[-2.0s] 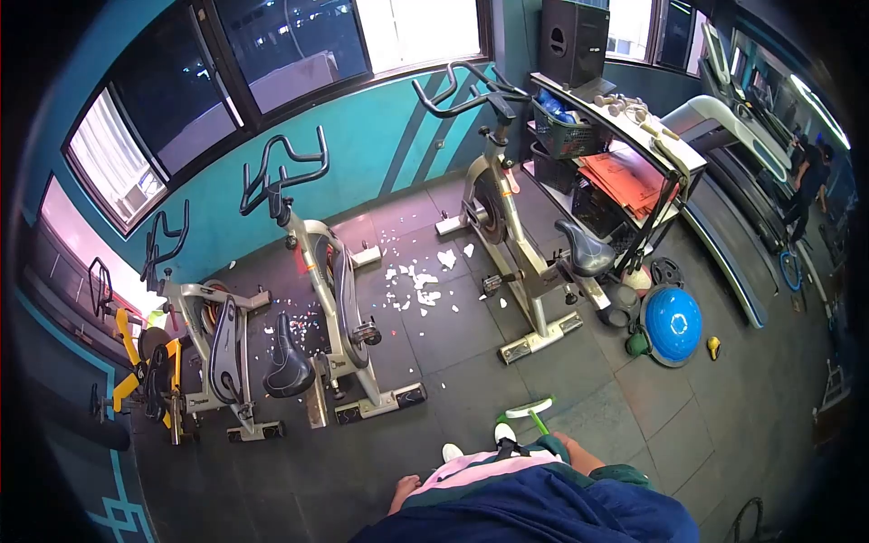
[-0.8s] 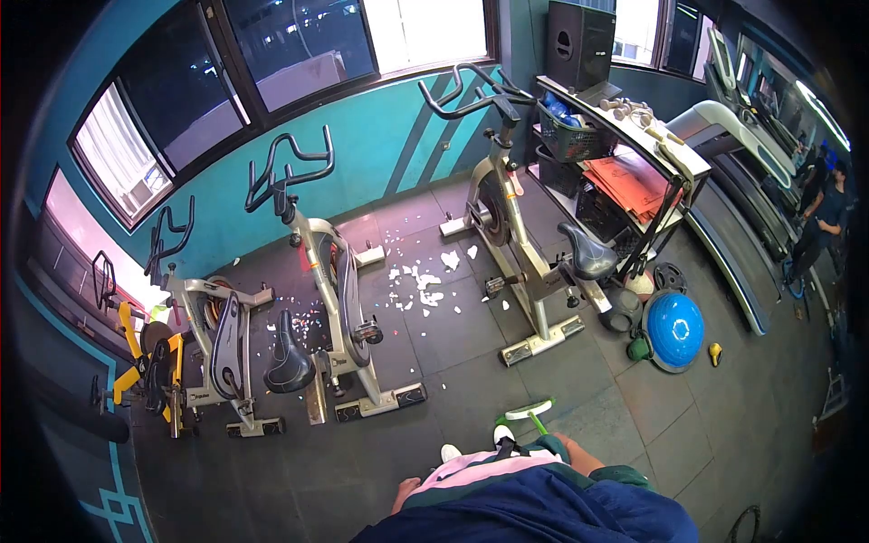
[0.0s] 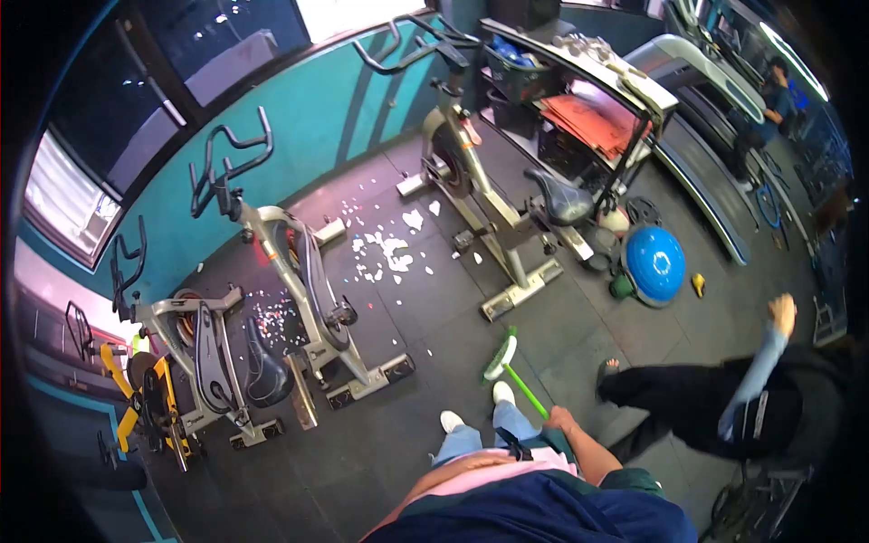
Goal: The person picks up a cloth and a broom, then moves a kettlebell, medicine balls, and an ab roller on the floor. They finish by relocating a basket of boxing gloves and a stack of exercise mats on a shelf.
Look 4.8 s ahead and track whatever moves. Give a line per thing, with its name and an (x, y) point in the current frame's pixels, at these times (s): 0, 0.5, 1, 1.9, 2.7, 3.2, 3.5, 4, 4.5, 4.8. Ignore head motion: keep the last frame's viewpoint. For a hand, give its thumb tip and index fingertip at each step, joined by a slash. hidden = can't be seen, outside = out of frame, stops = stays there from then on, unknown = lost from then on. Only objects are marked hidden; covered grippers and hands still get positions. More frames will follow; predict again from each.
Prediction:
green broom: (523, 387) (585, 364) (618, 322) (621, 250) (639, 187) (601, 158) (580, 167) (582, 169) (587, 164) (587, 164)
left hand: (500, 470)/(517, 466) (546, 406)/(552, 410) (561, 373)/(556, 372) (567, 329)/(559, 331) (610, 305)/(603, 307) (584, 299)/(581, 303) (586, 325)/(584, 328) (625, 319)/(624, 320) (625, 306)/(623, 309) (620, 265)/(618, 268)
right hand: (544, 423)/(551, 416) (601, 397)/(609, 387) (639, 358)/(636, 347) (644, 240)/(640, 238) (643, 169)/(646, 167) (610, 143)/(612, 145) (591, 150)/(592, 152) (596, 143)/(598, 148) (615, 136)/(614, 136) (643, 95)/(644, 93)

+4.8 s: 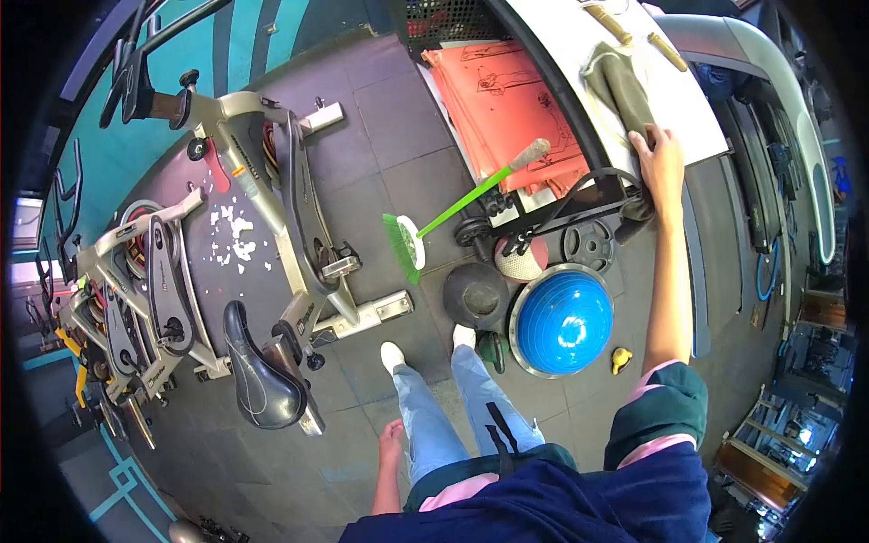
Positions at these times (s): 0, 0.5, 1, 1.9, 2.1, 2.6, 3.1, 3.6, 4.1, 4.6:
olive-grey cloth: (630, 115) (537, 255) (439, 284) (476, 314) (457, 392) (380, 279) (421, 320) (501, 285) (800, 106) (639, 137)
left hand: (399, 426)/(401, 422) (439, 320)/(452, 293) (427, 323)/(422, 302) (323, 396)/(311, 388) (308, 435)/(298, 422) (396, 380)/(403, 362) (365, 353)/(358, 332) (391, 332)/(406, 280) unknown
right hand: (644, 127)/(653, 122) (547, 308)/(553, 289) (473, 315)/(452, 279) (608, 324)/(611, 314) (597, 306)/(605, 305) (396, 390)/(390, 336) (458, 375)/(463, 356) (589, 294)/(597, 285) unknown

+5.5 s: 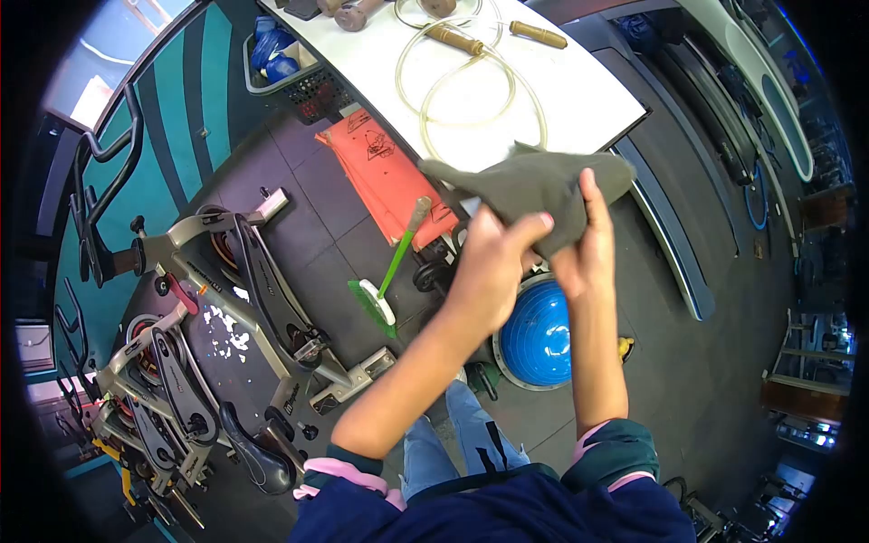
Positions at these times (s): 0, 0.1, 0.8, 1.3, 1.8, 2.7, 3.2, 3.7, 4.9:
olive-grey cloth: (532, 187) (575, 176) (577, 101) hidden hidden hidden hidden hidden hidden
small yellow kettlebell: (625, 348) (625, 348) (625, 348) (625, 348) (625, 348) (625, 348) (625, 348) (622, 346) (615, 377)
left hand: (546, 213)/(540, 189) (543, 258)/(541, 231) (403, 373)/(409, 366) (404, 429)/(407, 425) (420, 472)/(421, 470) (552, 490)/(543, 485) (601, 458)/(572, 462) (589, 444)/(566, 452) (610, 460)/(585, 466)
right hand: (592, 173)/(552, 168) (609, 176)/(596, 161) (605, 110)/(611, 108) (532, 383)/(540, 371) (524, 462)/(526, 456) (626, 430)/(626, 426) (633, 374)/(632, 374) (628, 354)/(628, 355) (612, 379)/(616, 376)

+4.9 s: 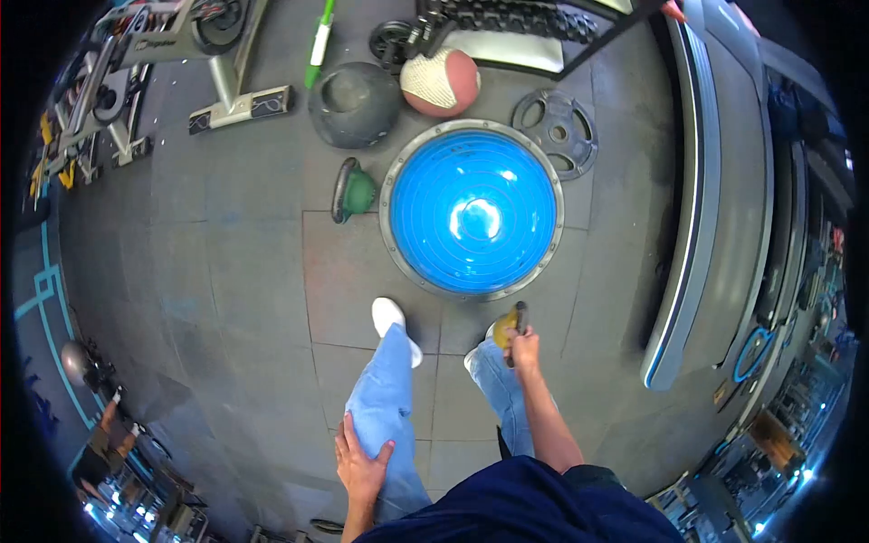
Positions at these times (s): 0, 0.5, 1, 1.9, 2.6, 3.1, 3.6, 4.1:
small yellow kettlebell: (511, 330) (358, 259) (359, 234) stops
black medicine ball with handles: (354, 105) (354, 105) (354, 105) (354, 105) (354, 105) (355, 108) (333, 95) (440, 80)
left hand: (393, 446)/(347, 416) (303, 406)/(272, 376) (283, 392)/(255, 362) (297, 381)/(279, 356) (304, 216)/(309, 206) (288, 185)/(294, 185) (291, 189)/(296, 188) (337, 172)/(340, 171)
right hand: (505, 328)/(513, 330) (348, 263)/(352, 260) (347, 233)/(354, 232) (458, 299)/(473, 294) (310, 109)/(324, 94) (327, 115)/(336, 108) (310, 96)/(326, 82) (431, 42)/(448, 20)

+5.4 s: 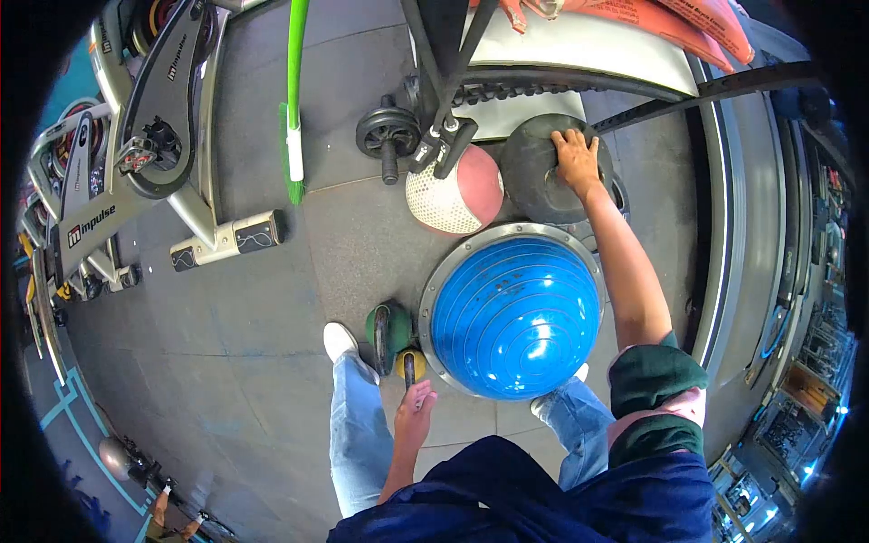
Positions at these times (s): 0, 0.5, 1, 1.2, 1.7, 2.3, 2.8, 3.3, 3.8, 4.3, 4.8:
black medicine ball with handles: (554, 168) (544, 167) (535, 177) (521, 176) stops
red and white medicine ball: (455, 189) (455, 189) (426, 199) stops
left hand: (434, 394)/(428, 383) (427, 391)/(420, 378) (422, 233)/(399, 198) (421, 231)/(395, 192) (422, 229)/(399, 185) (407, 239)/(379, 199) (311, 326)/(289, 287) (358, 374)/(340, 351) (414, 344)/(414, 333) (455, 404)/(455, 401) (458, 389)/(455, 384)
right hand: (562, 163)/(554, 136) (538, 160)/(533, 133) (551, 181)/(539, 157) (550, 175)/(539, 147) (554, 180)/(548, 137) (557, 191)/(559, 139) (552, 370)/(568, 350) (559, 430)/(572, 422) (537, 401)/(540, 401) (606, 338)/(601, 332) (602, 335)/(594, 328)

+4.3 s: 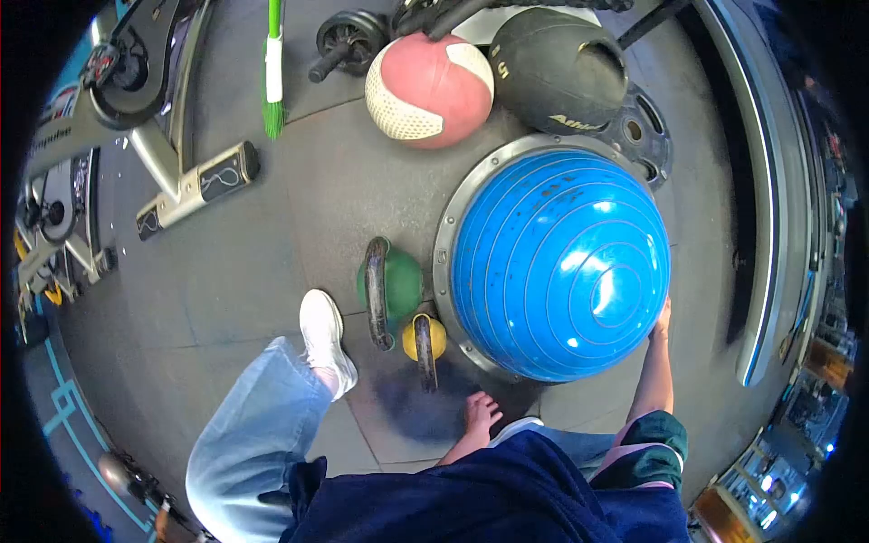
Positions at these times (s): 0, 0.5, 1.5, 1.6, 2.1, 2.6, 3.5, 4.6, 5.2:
small yellow kettlebell: (424, 341) (424, 341) (424, 341) (424, 341) (421, 337) (397, 324) (398, 286) stops
green kettlebell: (388, 284) (388, 284) (388, 284) (388, 284) (393, 281) (386, 254) (405, 190) stops
black ab roller: (350, 42) (350, 42) (350, 42) (350, 42) (350, 42) (350, 42) (350, 42) (296, 109) (615, 286)
left hand: (488, 395)/(486, 391) (491, 374)/(485, 367) (439, 356)/(439, 359) (393, 312)/(355, 311) (393, 278)/(387, 279) (386, 250)/(383, 250) (419, 192)/(404, 168) (125, 120)/(139, 99) (282, 138)/(270, 109)
right hand: (671, 289)/(661, 284) (664, 286)/(652, 280) (636, 329)/(631, 326) (488, 368)/(493, 350) (399, 364)/(409, 349) (374, 346)/(382, 341) (399, 279)/(436, 270) (282, 133)/(284, 138) (601, 377)/(621, 337)

